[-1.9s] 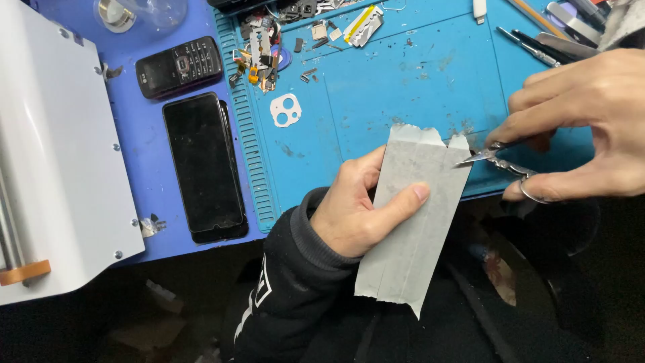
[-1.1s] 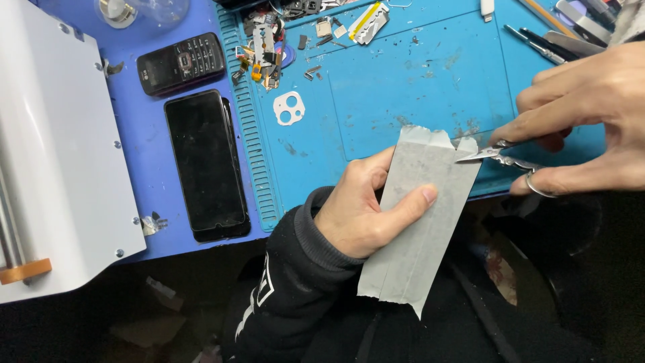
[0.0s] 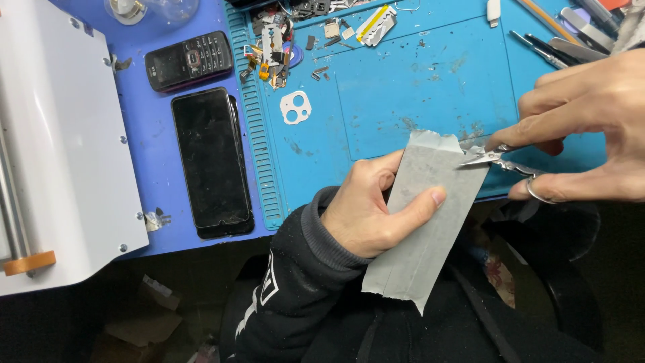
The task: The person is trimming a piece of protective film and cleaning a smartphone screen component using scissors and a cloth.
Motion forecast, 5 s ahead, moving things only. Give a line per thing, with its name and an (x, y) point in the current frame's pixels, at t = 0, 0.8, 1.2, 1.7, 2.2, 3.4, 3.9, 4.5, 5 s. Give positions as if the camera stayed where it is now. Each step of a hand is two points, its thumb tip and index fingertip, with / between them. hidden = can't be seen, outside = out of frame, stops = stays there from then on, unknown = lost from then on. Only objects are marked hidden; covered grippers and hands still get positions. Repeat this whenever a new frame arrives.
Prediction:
phone screen panel covered with masking tape: (423, 224) (422, 228) (419, 227) (418, 231) (416, 233) (409, 239) (410, 251) (409, 258) (410, 258)
small silver folding scissors: (502, 161) (487, 154) (493, 152) (480, 156) (475, 159) (470, 156) (475, 167) (492, 165) (495, 167)
torn strip of masking tape: (440, 142) (440, 139) (442, 140) (434, 139) (437, 144) (437, 142) (449, 153) (471, 161) (474, 166)
left hand: (440, 199)/(448, 164) (439, 197)/(449, 161) (441, 197)/(448, 163) (441, 199)/(452, 164) (444, 205)/(456, 172) (445, 206)/(454, 178) (449, 217)/(456, 194) (455, 226)/(465, 211) (455, 227)/(462, 212)
right hand: (522, 194)/(494, 142) (506, 182)/(485, 132) (508, 180)/(492, 139) (493, 188)/(478, 136) (489, 192)/(473, 141) (486, 189)/(470, 146) (491, 196)/(471, 149) (519, 181)/(501, 150) (519, 189)/(499, 151)

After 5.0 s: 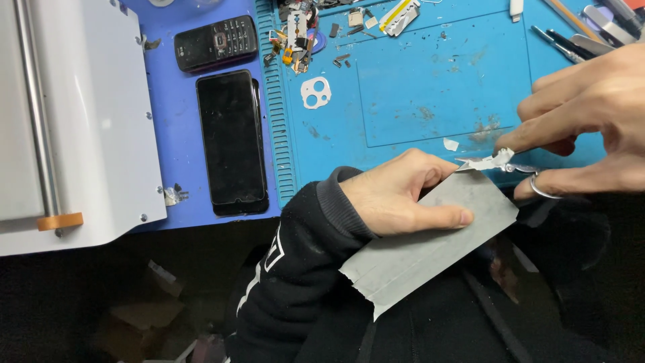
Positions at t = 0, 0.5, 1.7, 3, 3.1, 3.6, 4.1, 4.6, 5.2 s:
phone screen panel covered with masking tape: (428, 240) (430, 240) (454, 133) (448, 125) stops
small silver folding scissors: (508, 166) (511, 161) (552, 111) (520, 80) (520, 84) (533, 78) stops
torn strip of masking tape: (490, 161) (484, 162) (535, 91) hidden hidden (459, 152) hidden hidden hidden
left hand: (468, 220)/(474, 207) (473, 217)/(484, 201) (366, 94)/(392, 49) (409, 152)/(409, 138) (410, 151)/(410, 136) (441, 163)/(454, 136) (469, 217)/(472, 200) (470, 219)/(442, 224) (508, 282)/(486, 291)
right hand: (531, 189)/(512, 152) (538, 186)/(508, 157) (552, 141)/(534, 96) (540, 118)/(524, 60) (537, 120)/(521, 58) (482, 167)/(476, 127) (485, 172)/(475, 166) (488, 215)/(482, 181) (527, 267)/(518, 245)

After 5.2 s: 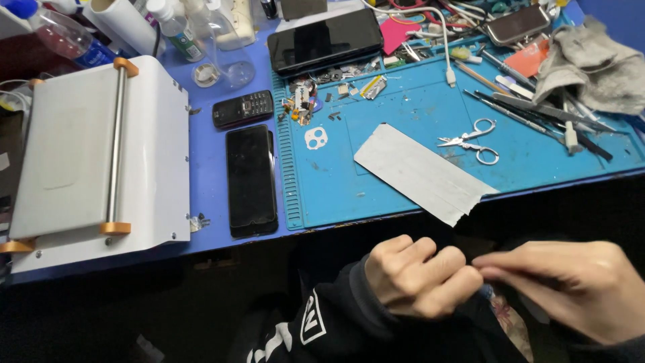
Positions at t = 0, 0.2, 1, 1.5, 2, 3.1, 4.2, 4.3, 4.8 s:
phone screen panel covered with masking tape: (422, 174) (422, 174) (422, 174) (422, 174) (422, 174) (451, 160) (394, 200) stops
small silver folding scissors: (471, 142) (471, 142) (471, 142) (471, 142) (471, 142) (471, 142) (457, 153) (464, 157) (482, 161)
left hand: (462, 273)/(447, 281) (444, 243)/(401, 267) (350, 184)/(348, 165) (358, 191)/(360, 171) (356, 187)/(361, 168) (431, 169)/(451, 151) (386, 159)/(407, 144) (387, 161)/(406, 146) (388, 156)/(389, 123)
right hand: (496, 288)/(483, 268) (580, 255)/(567, 243) (641, 305)/(632, 303) (626, 324)/(628, 319) (618, 322)/(623, 319) (561, 263)/(548, 256) (475, 162)/(459, 143) (479, 163)/(465, 144) (479, 167)/(474, 144)

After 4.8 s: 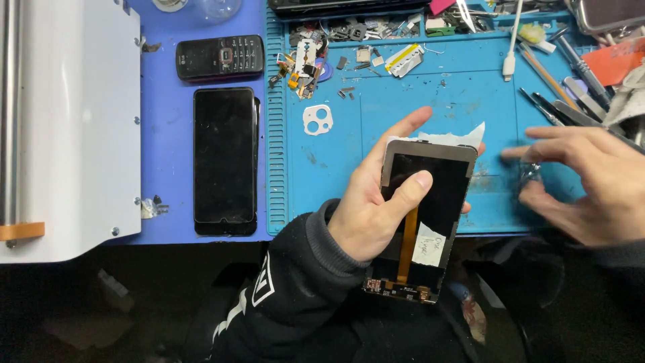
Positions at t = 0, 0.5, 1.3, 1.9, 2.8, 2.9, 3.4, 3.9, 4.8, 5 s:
phone screen panel covered with masking tape: (419, 221) (419, 221) (421, 223) (423, 228) (437, 236) stops
small silver folding scissors: (529, 173) (508, 188) (501, 191) (517, 199) (536, 217) (536, 218) (543, 215) (532, 217) (518, 206) (521, 206)
jagged strip of masking tape: (453, 138) (459, 141) (463, 148) (469, 158) (488, 183) (488, 184) (487, 183) (485, 190) (477, 182) (477, 182)
left hand: (428, 177)/(430, 113) (433, 179)/(436, 126) (436, 187)/(446, 140) (436, 195)/(449, 148) (457, 214)/(474, 166) (457, 215)/(475, 167) (455, 215)/(474, 165) (458, 221)/(478, 171) (459, 217)/(472, 166) (458, 217)/(472, 166)
right hand: (524, 182)/(530, 155) (501, 221)/(513, 199) (486, 223)/(494, 199) (514, 236)/(523, 221) (532, 255)/(545, 223) (540, 253)/(553, 225) (539, 250)/(543, 217) (539, 253)/(545, 222) (524, 242)/(535, 210) (524, 241)/(529, 213)

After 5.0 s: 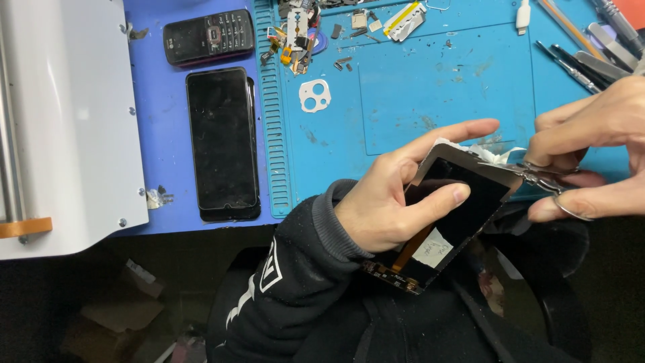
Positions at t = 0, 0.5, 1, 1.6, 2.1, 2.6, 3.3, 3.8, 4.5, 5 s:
phone screen panel covered with masking tape: (442, 218) (443, 216) (444, 215) (446, 218) (445, 218) (446, 217) (449, 225) (448, 226) (451, 226) (453, 232)
small silver folding scissors: (536, 176) (534, 174) (537, 173) (532, 170) (524, 169) (532, 169) (536, 177) (533, 179) (522, 176) (513, 175)
jagged strip of masking tape: (487, 154) (486, 151) (487, 149) (487, 150) (482, 149) (482, 148) (486, 160) (484, 161) (481, 159) (458, 157)
left hand: (465, 193)/(482, 136) (467, 193)/(482, 133) (468, 192)/(483, 132) (467, 195)/(484, 134) (466, 196)/(483, 136) (467, 193)/(483, 134) (473, 209)/(482, 126) (472, 212)/(477, 122) (474, 211)/(470, 113) (481, 216)/(472, 113)
right hand: (538, 214)/(545, 184) (535, 216)/(526, 184) (538, 212)/(536, 182) (539, 209)/(535, 182) (522, 211)/(535, 175) (528, 209)/(532, 179) (539, 216)/(533, 186) (535, 220)/(530, 189) (522, 216)/(529, 181) (530, 212)/(530, 186)

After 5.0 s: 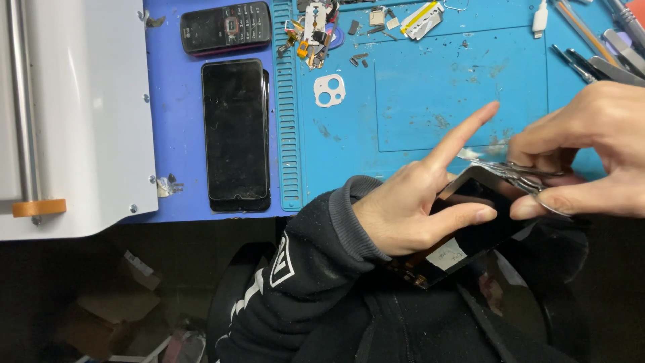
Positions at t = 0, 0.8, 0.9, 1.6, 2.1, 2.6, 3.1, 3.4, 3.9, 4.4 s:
phone screen panel covered with masking tape: (462, 230) (463, 232) (464, 233) (467, 238) (472, 246) (475, 245) (467, 219) (366, 161) (388, 156) (414, 157)
small silver folding scissors: (520, 177) (541, 186) (537, 186) (555, 187) (563, 191) (566, 189) (633, 122) (561, 148) (497, 147) (493, 152)
jagged strip of masking tape: (471, 155) (484, 162) (491, 164) (487, 173) (498, 179) (492, 185) (550, 115) (499, 138) (454, 138) (456, 138)
left hand: (491, 215)/(487, 112) (491, 218)/(486, 100) (492, 221)/(487, 102) (494, 233)/(483, 105) (499, 249)/(495, 115) (505, 251)/(506, 111) (496, 199)/(472, 81) (361, 119)/(292, 48) (376, 132)/(305, 53) (426, 116)/(353, 16)
right hand: (536, 215)/(536, 189) (546, 229)/(562, 196) (540, 231)/(559, 195) (571, 232)/(583, 197) (590, 230)/(625, 190) (597, 219)/(631, 183) (585, 183)/(601, 163) (572, 187)/(582, 168) (517, 175)/(536, 155) (517, 177)/(519, 134)

